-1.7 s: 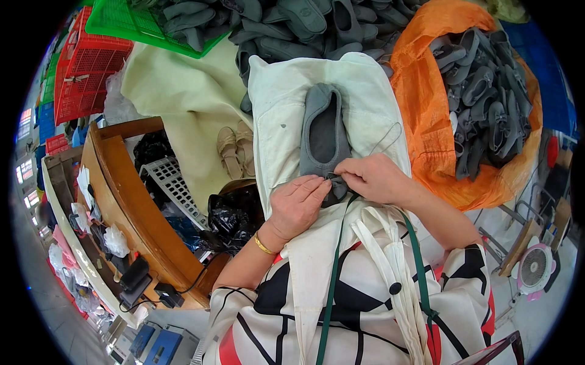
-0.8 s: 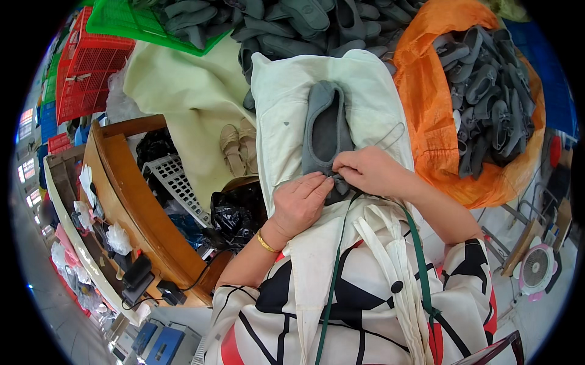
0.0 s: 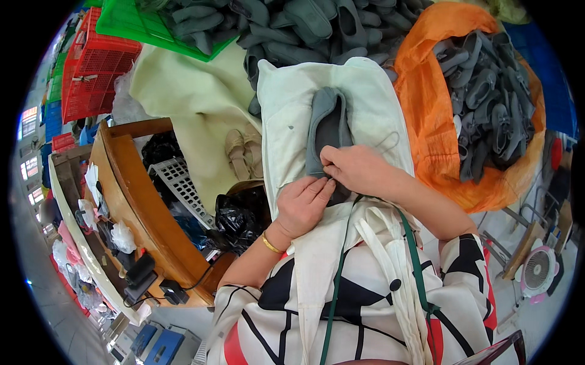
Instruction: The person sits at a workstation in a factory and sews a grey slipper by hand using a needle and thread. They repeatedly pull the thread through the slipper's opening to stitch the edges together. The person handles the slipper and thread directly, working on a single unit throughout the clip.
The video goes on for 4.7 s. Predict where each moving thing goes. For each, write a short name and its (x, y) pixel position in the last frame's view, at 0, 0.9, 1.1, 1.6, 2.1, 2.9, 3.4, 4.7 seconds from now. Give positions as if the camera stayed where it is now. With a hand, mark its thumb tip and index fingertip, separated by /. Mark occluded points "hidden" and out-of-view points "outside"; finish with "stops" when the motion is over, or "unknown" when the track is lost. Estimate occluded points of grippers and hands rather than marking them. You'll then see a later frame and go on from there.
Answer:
needle and thread: (326, 170) (401, 105) (502, 93) (337, 175) (337, 177) (332, 175) (327, 173) (331, 164)
left hand: (323, 194)/(333, 183) (325, 188)/(327, 177) (328, 185)/(330, 177) (324, 186)/(323, 178) (322, 185)/(322, 179) (319, 189)/(322, 177) (319, 192)/(326, 179) (322, 186)/(326, 174)
right hand: (329, 169)/(334, 164) (431, 68)/(430, 80) (522, 68)/(521, 76) (347, 180)/(344, 174) (349, 186)/(347, 183) (337, 186)/(344, 181) (331, 174)/(337, 174) (344, 173)/(340, 166)

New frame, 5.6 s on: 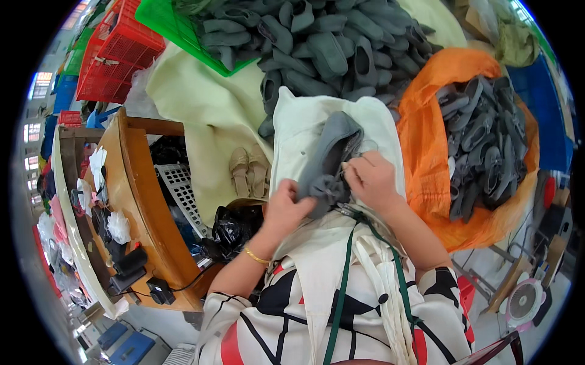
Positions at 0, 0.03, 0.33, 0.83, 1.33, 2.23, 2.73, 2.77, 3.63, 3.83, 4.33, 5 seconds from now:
grey slipper with bow: (329, 164) (327, 159) (298, 159) (313, 162) (313, 163) (313, 165) (314, 164) (315, 163) (319, 168) (319, 165) (321, 168) (315, 169)
needle and thread: (343, 167) (347, 165) (413, 152) (349, 135) (312, 147) (312, 146) (337, 136) (335, 130) (341, 162) (357, 152) (441, 175) (321, 145)
left hand: (310, 198)/(300, 192) (302, 190)/(293, 184) (257, 135)/(268, 120) (297, 136)/(289, 132) (304, 155)/(297, 147) (307, 156)/(303, 152) (299, 135)/(298, 148) (299, 135)/(298, 148) (301, 140)/(296, 147) (302, 138)/(295, 135) (325, 137)/(301, 135) (299, 140)/(297, 141)
right hand: (350, 165)/(355, 168) (356, 161)/(362, 164) (415, 155)/(419, 157) (352, 139)/(353, 134) (318, 154)/(316, 143) (314, 149)/(319, 146) (340, 138)/(350, 138) (340, 130)/(349, 133) (372, 140)/(371, 167) (372, 144)/(364, 147) (441, 175)/(448, 161) (326, 149)/(325, 145)

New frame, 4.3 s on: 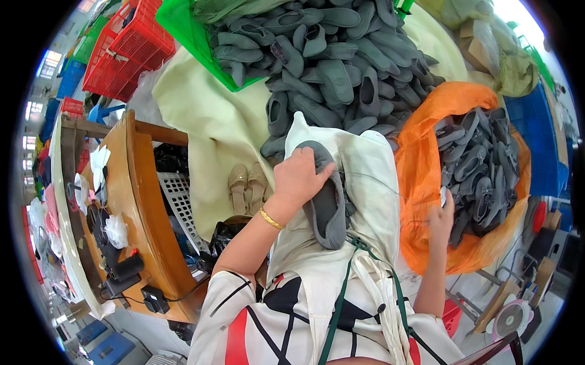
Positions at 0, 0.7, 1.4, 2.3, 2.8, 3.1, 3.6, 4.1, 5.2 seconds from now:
needle and thread: (433, 206) (328, 175) (318, 179) (315, 175) (313, 174) (314, 174) (314, 174) (313, 174) (320, 154)
left hand: (331, 167)/(309, 162) (306, 168)/(305, 168) (305, 169)/(303, 172) (304, 167)/(304, 172) (303, 167)/(305, 171) (303, 167)/(305, 171) (303, 167)/(304, 171) (302, 166)/(304, 169) (309, 168)/(307, 172)
right hand: (434, 207)/(441, 193) (332, 179)/(331, 175) (325, 183)/(324, 182) (322, 180)/(322, 178) (321, 180)/(320, 177) (323, 181)/(322, 178) (323, 182)/(320, 177) (320, 180)/(319, 176) (324, 143)/(324, 144)

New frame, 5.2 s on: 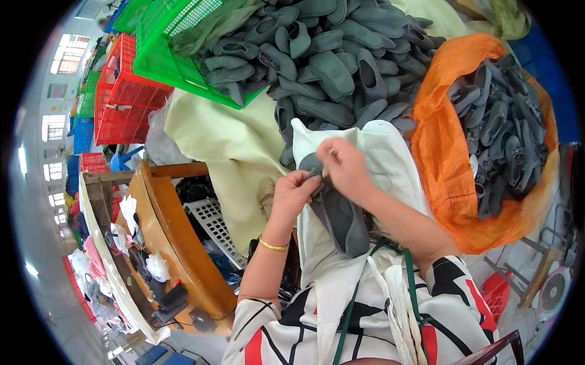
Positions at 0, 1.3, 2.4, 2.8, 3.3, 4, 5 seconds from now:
grey slipper with bow: (336, 208) (337, 204) (350, 231) (353, 227) (354, 227) (352, 227) (429, 209)
needle and thread: (323, 163) (342, 172) (369, 208) (390, 218) (396, 211) (370, 187) (461, 183)
left hand: (319, 177)/(318, 181) (331, 201)/(331, 185) (355, 201)/(364, 188) (369, 201)/(362, 204) (357, 194)/(356, 201) (355, 197)/(354, 203) (351, 190)/(345, 179)
right hand: (324, 152)/(324, 152) (348, 178)/(349, 174) (376, 208)/(369, 221) (385, 227)/(391, 224) (402, 217)/(399, 214) (380, 181)/(380, 184) (475, 178)/(476, 187)

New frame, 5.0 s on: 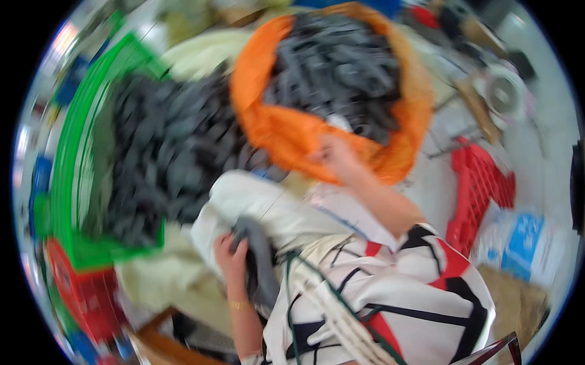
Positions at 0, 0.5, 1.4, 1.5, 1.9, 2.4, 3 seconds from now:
grey slipper with bow: (314, 197) (262, 264) hidden hidden hidden hidden hidden
needle and thread: (316, 155) (274, 202) (246, 239) (245, 238) (243, 244) (311, 148) (314, 117)
left hand: (245, 243)/(235, 240) (244, 243)/(240, 240) (252, 247)/(254, 250) (253, 247)/(254, 249) (249, 244)/(252, 243) (250, 243)/(248, 242) (253, 237)/(252, 239)
right hand: (323, 139)/(329, 144) (280, 201)/(278, 199) (253, 236)/(250, 235) (252, 236)/(249, 234) (247, 239)/(244, 238) (312, 121)/(313, 127) (317, 96)/(315, 97)

